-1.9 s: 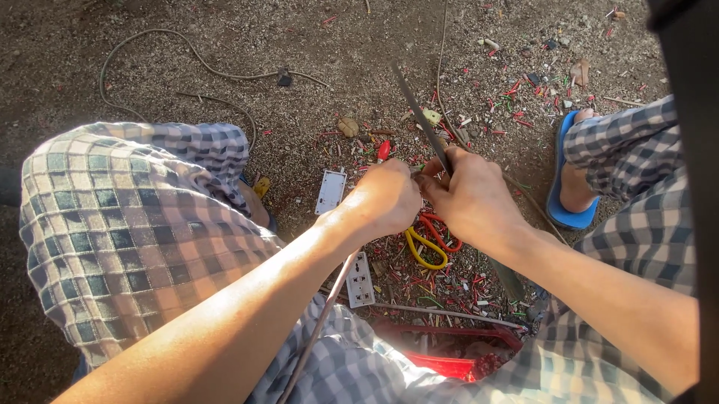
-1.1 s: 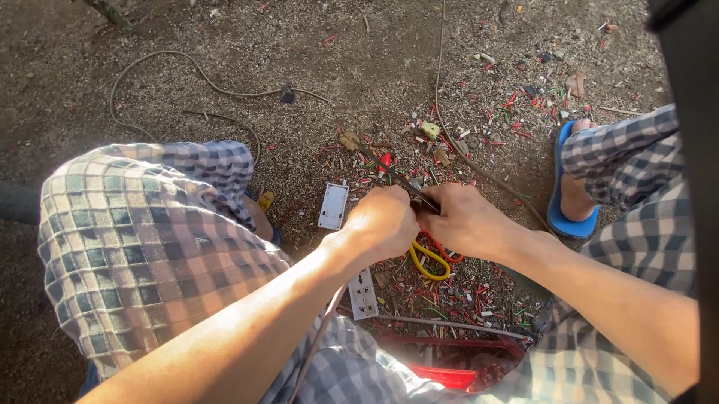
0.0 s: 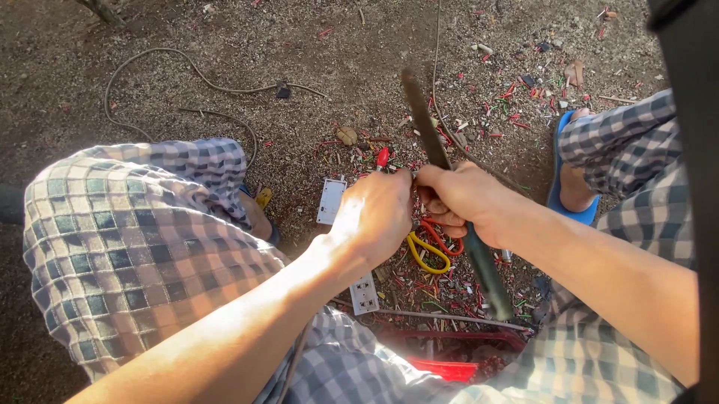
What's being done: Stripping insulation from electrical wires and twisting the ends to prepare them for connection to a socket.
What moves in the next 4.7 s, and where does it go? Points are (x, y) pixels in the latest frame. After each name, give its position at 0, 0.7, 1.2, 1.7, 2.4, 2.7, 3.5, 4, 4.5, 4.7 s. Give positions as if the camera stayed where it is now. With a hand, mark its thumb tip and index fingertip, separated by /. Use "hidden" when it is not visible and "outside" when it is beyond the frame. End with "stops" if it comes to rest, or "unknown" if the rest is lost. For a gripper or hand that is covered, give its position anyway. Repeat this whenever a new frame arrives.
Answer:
long knife with blue handle: (455, 196) (447, 194) (465, 148) (437, 182) (436, 183) (438, 183) (435, 192) stops
grey cable with red and green wires: (307, 331) (349, 291) (333, 255) (326, 263) (325, 264) (324, 255) (298, 265) (297, 263) (298, 268) (299, 270)
left hand: (397, 198)/(401, 196) (409, 190)/(418, 197) (379, 137)/(398, 148) (381, 139)/(399, 143) (376, 141)/(397, 152) (380, 141)/(386, 155) (376, 147)/(372, 162) (383, 149)/(376, 166) (385, 154)/(390, 174) (381, 159)/(400, 168)
right hand: (421, 183)/(423, 201) (420, 175)/(419, 204) (461, 77)/(429, 113) (410, 148)/(391, 136) (409, 154)/(387, 140) (411, 152)/(389, 135) (405, 165)/(391, 156) (405, 158)/(400, 157) stops

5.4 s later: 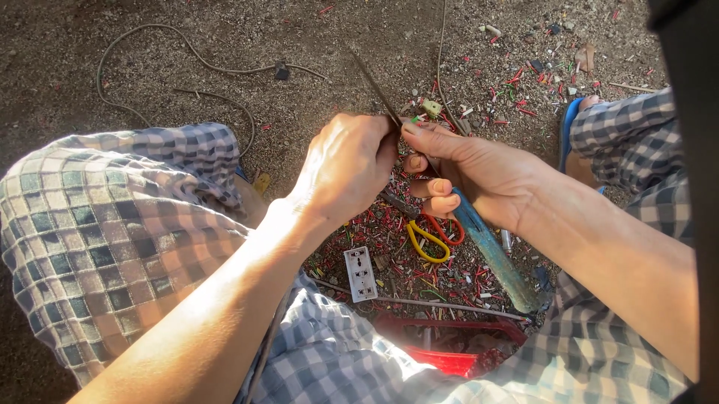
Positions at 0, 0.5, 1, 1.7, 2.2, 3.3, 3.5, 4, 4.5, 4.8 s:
long knife with blue handle: (439, 174) (466, 161) (460, 170) (459, 184) (471, 201) (451, 178) (460, 189) (472, 188) (460, 192) (453, 179)
grey cable with red and green wires: (273, 325) (289, 334) (302, 331) (309, 329) (304, 347) (333, 264) (331, 277) (333, 309) (350, 270) (348, 251)
left hand: (386, 148)/(388, 149) (391, 161)/(394, 171) (398, 183)/(395, 189) (407, 184)/(399, 188) (417, 182)/(414, 198) (407, 192)/(404, 208) (412, 206)/(398, 219) (416, 173)/(420, 198) (412, 186)/(416, 200) (395, 159)/(404, 190)
right hand: (411, 132)/(413, 141) (420, 141)/(433, 146) (429, 162)/(434, 167) (429, 168)/(432, 177) (435, 167)/(444, 173) (424, 187)/(423, 183) (426, 197)/(425, 200) (439, 160)/(438, 164) (429, 172)/(429, 193) (419, 167)/(418, 184)

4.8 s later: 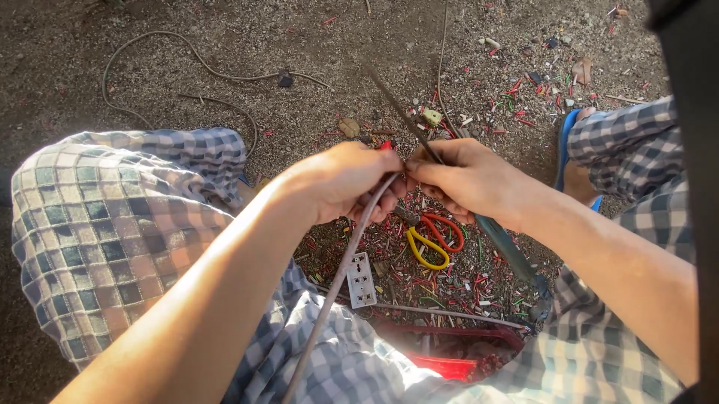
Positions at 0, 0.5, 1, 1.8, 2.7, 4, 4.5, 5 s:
long knife with blue handle: (453, 183) (460, 156) (471, 171) (452, 174) (492, 161) (470, 160) (475, 163) (481, 159)
grey cable with red and green wires: (349, 252) (342, 237) (332, 247) (347, 256) (346, 232) (346, 268) (356, 259) (341, 222)
left hand: (397, 162)/(405, 193) (406, 140)/(410, 166) (381, 138)/(376, 163) (411, 159)/(414, 186) (380, 103)/(360, 117) (421, 150)/(429, 174) (425, 147)/(435, 168) (377, 102)/(406, 109)
right hand: (420, 171)/(419, 188) (425, 143)/(437, 160) (449, 123)/(475, 125) (427, 166)/(422, 178) (479, 93)/(500, 98) (427, 138)/(439, 144) (434, 128)/(445, 147) (449, 131)/(446, 137)

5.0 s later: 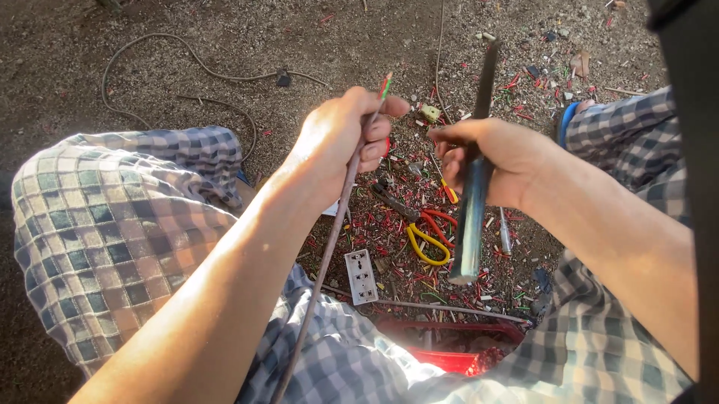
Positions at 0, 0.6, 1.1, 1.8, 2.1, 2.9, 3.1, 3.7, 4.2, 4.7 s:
long knife with blue handle: (477, 157) (476, 134) (474, 137) (462, 155) (453, 157) (453, 160) (454, 160) (466, 141) stops
grey cable with red and green wires: (338, 222) (359, 228) (366, 234) (355, 230) (344, 231) (324, 230) (323, 230) (361, 236) (364, 239) (362, 229)
left hand: (372, 101)/(401, 108) (405, 124)/(418, 128) (414, 139)/(430, 146) (398, 133)/(414, 129) (396, 133)/(414, 131) (384, 131)/(400, 138) (381, 129)/(401, 126) (413, 136)/(414, 127) (413, 134)/(408, 118) (407, 125)/(394, 108)
right hand: (445, 129)/(442, 136) (434, 104)/(424, 115) (427, 111)/(436, 131) (462, 65)/(417, 129) (428, 104)/(413, 127) (426, 125)/(404, 109) (426, 121)/(400, 104) (424, 120)/(433, 118) (423, 125)/(427, 123) (426, 118)/(439, 123)

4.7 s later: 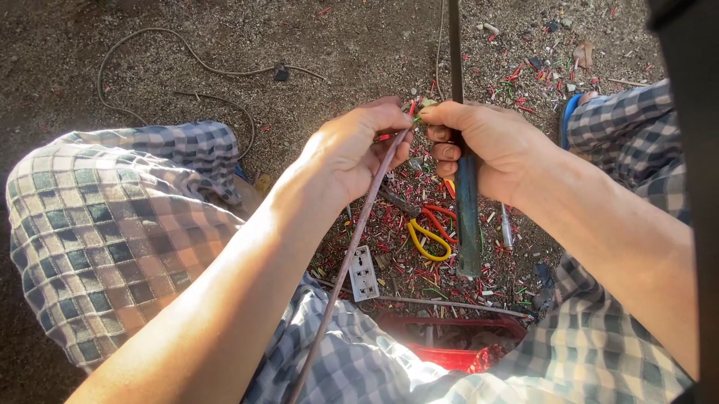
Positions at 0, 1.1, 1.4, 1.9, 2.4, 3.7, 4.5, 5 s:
long knife with blue handle: (461, 132) (459, 137) (458, 140) (453, 160) (453, 162) (460, 139) (461, 147) (466, 143)
grey cable with red and green wires: (361, 224) (359, 228) (360, 229) (358, 233) (360, 240) (360, 248) (364, 243) (365, 238)
left hand: (405, 119)/(392, 101) (389, 113)/(392, 104) (401, 118)/(391, 98) (400, 127)/(380, 88) (402, 130)/(385, 96) (409, 129)/(420, 144) (406, 131)/(417, 144) (410, 127)/(425, 141)
right hand: (425, 111)/(438, 116) (421, 110)/(426, 119) (422, 110)/(427, 121) (421, 137)/(424, 140) (423, 129)/(424, 138) (428, 117)/(437, 127) (428, 114)/(438, 132) (439, 106)/(432, 117)

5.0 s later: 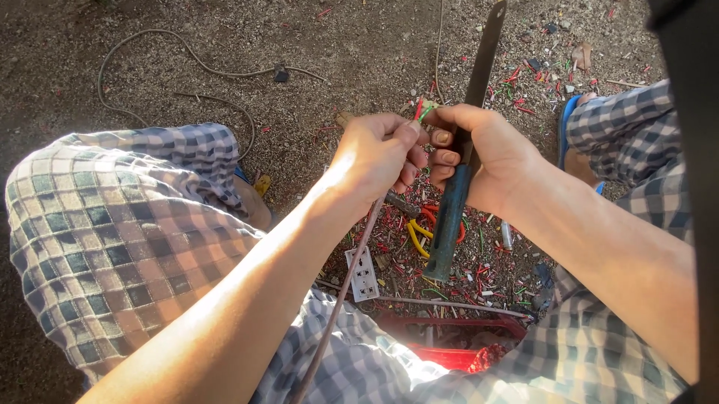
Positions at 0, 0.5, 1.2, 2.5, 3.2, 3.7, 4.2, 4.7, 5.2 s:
long knife with blue handle: (464, 144) (466, 140) (501, 222) (486, 242) (470, 258) stops
grey cable with red and green wires: (364, 239) (360, 235) (343, 237) (338, 229) (351, 226) (337, 257) (374, 224) (380, 232) (388, 236)
left hand: (409, 128)/(423, 141) (405, 124)/(420, 135) (380, 118)/(390, 120) (367, 128)/(377, 122) (394, 115)/(398, 114) (404, 134)/(397, 127) (407, 106)/(428, 124) (390, 117)/(388, 114) (395, 111)/(379, 100)
right hand: (437, 106)/(430, 117) (440, 112)/(428, 111) (481, 216)/(494, 213) (472, 196)/(475, 199) (414, 100)/(409, 112) (433, 86)/(435, 95) (432, 81)/(424, 91) (420, 128)/(410, 131) (397, 138)/(400, 142)

